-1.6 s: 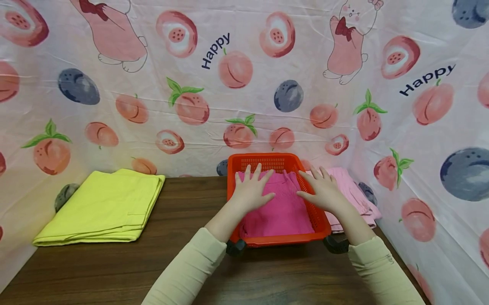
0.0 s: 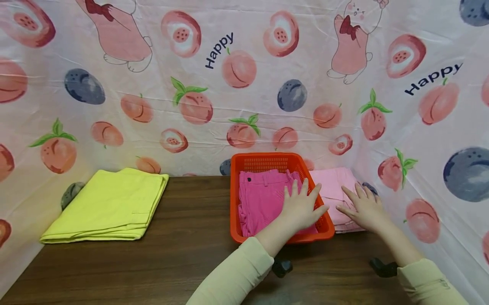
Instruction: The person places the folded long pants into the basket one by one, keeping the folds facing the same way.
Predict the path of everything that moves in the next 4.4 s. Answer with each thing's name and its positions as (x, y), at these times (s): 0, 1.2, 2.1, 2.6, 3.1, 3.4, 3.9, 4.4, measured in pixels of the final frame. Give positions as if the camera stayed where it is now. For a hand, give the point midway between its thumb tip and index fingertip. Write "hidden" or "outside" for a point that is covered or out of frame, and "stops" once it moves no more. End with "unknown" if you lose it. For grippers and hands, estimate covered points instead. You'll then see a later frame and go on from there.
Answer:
folded light pink pants: (338, 195) (338, 195) (338, 195) (338, 195) (350, 193) (350, 193) (349, 195) (355, 200)
left hand: (315, 195) (353, 201) unknown
right hand: (330, 197) (357, 206) (361, 205) (361, 205) (355, 205) (354, 207) (355, 211) (357, 216)

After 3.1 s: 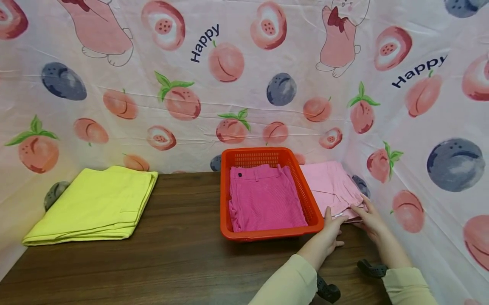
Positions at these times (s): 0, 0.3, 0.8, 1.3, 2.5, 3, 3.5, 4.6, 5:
folded light pink pants: (332, 190) (334, 189) (333, 192) (336, 197) (341, 197) (345, 196) (351, 194) (359, 187) (362, 181)
left hand: (330, 212) (330, 213) (328, 212) (329, 213) (322, 210) (326, 207) (331, 204) (336, 193) (335, 185)
right hand: (345, 198) (344, 200) (344, 205) (346, 209) (346, 204) (349, 197) (355, 191) (363, 179) (366, 172)

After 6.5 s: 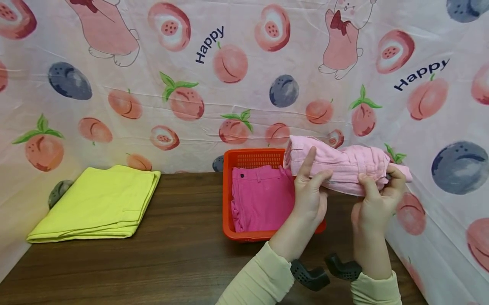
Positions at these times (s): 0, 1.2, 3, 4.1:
folded light pink pants: (342, 166) (303, 164) (284, 190) (291, 167)
left hand: (314, 156) (275, 150) (244, 156) (231, 156)
right hand: (360, 169) (331, 174) unknown

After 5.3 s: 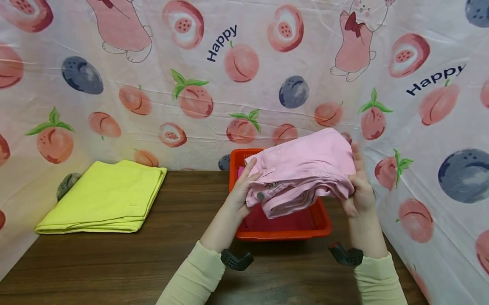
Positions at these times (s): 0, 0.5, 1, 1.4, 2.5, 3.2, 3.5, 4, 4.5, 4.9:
folded light pink pants: (300, 169) (295, 180) (287, 176) (282, 172) (287, 197) (282, 204) (283, 206) (287, 210) stops
left hand: (251, 166) (244, 160) (253, 144) (258, 138) (261, 152) (261, 157) (260, 158) (259, 160) (271, 159) (267, 160)
right hand: (338, 157) (337, 168) (318, 181) (309, 174) (305, 172) (299, 177) (296, 180) (296, 181) (302, 182) (300, 183)

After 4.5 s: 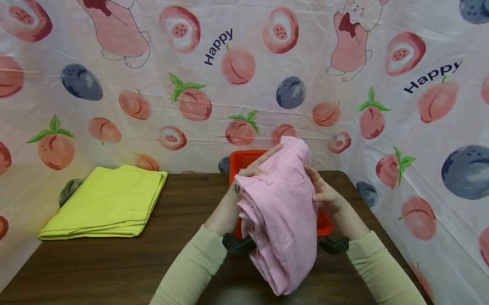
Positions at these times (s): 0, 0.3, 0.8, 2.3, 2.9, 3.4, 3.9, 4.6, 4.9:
folded light pink pants: (283, 209) (283, 211) (286, 208) (287, 188) (284, 193) (287, 192) (284, 188) (279, 183) (279, 184)
left hand: (267, 159) (264, 161) (243, 156) (237, 164) (246, 171) (246, 172) (245, 171) stops
right hand: (300, 182) (298, 183) (301, 175) (308, 155) (297, 167) (300, 169) (296, 170) (290, 166) (289, 168)

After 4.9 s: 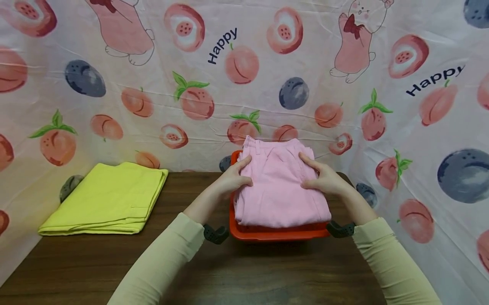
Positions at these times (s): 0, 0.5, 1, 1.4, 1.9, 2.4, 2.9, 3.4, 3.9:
folded light pink pants: (280, 184) (279, 188) (278, 191) (278, 192) (276, 193) (275, 197) stops
left hand: (244, 169) (244, 173) (244, 177) (245, 178) (245, 179) (243, 182) (244, 183) (252, 197) (256, 207)
right hand: (291, 168) (288, 172) (286, 176) (285, 177) (282, 178) (281, 185) (281, 185) (282, 193) (285, 209)

